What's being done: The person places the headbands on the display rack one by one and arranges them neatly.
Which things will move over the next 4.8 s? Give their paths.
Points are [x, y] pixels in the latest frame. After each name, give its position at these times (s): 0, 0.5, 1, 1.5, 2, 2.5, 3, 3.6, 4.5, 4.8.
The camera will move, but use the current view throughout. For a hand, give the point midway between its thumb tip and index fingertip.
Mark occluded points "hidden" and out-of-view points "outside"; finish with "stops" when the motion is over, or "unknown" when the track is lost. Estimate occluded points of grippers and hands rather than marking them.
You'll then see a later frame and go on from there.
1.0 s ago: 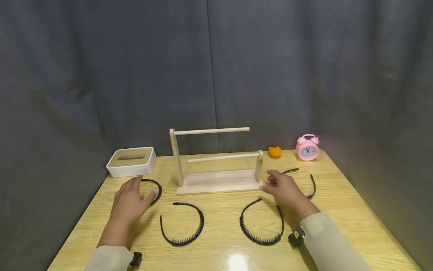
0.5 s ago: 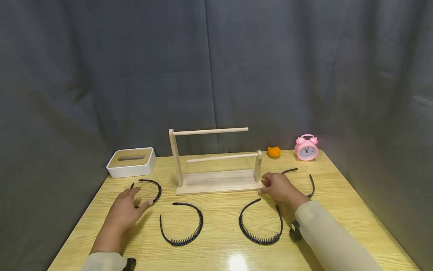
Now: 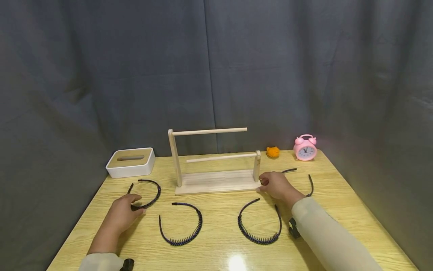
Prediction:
black toothed headband: [152, 202] [150, 203] [150, 203] [148, 200] [148, 170] [138, 124] [152, 104] [172, 112] [184, 135] [184, 135]
left hand: [149, 200] [148, 202] [146, 203] [143, 204] [148, 182] [144, 151] [158, 128] [177, 131] [187, 146] [188, 146]

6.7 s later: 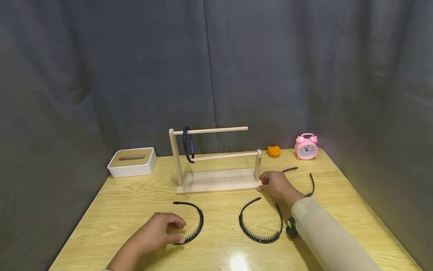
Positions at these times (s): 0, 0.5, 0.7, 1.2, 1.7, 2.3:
black toothed headband: [190, 238] [190, 238] [191, 237] [189, 238] [204, 192] [195, 121]
left hand: [189, 227] [195, 234] [192, 238] [184, 238] [197, 206] [197, 147]

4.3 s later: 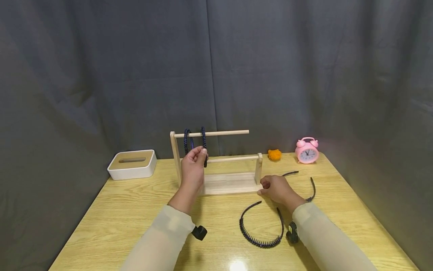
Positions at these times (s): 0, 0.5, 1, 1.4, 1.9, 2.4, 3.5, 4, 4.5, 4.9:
black toothed headband: [257, 243] [257, 243] [257, 243] [257, 243] [257, 243] [257, 243] [256, 242] [246, 241] [250, 211] [235, 148]
left hand: [208, 148] [208, 150] [207, 151] [205, 156] [228, 189] [241, 219] [242, 223] [231, 232] [235, 220] [232, 172]

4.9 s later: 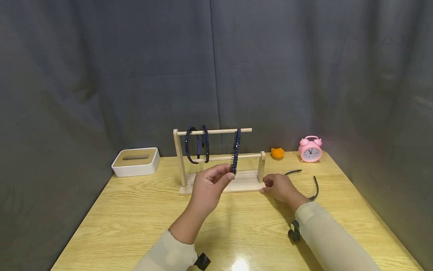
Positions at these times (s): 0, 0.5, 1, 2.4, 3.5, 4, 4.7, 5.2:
black toothed headband: [237, 146] [228, 118] [222, 126] [225, 135] stops
left hand: [234, 170] [231, 141] [226, 139] [228, 142] [210, 168] [177, 175] [190, 184] [190, 183]

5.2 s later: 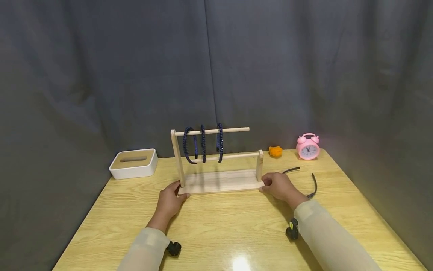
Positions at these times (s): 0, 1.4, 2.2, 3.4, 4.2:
black toothed headband: [311, 195] [290, 190] [298, 137] [246, 126] [238, 132]
right hand: [259, 181] [295, 193] [292, 149] [247, 137] [238, 138]

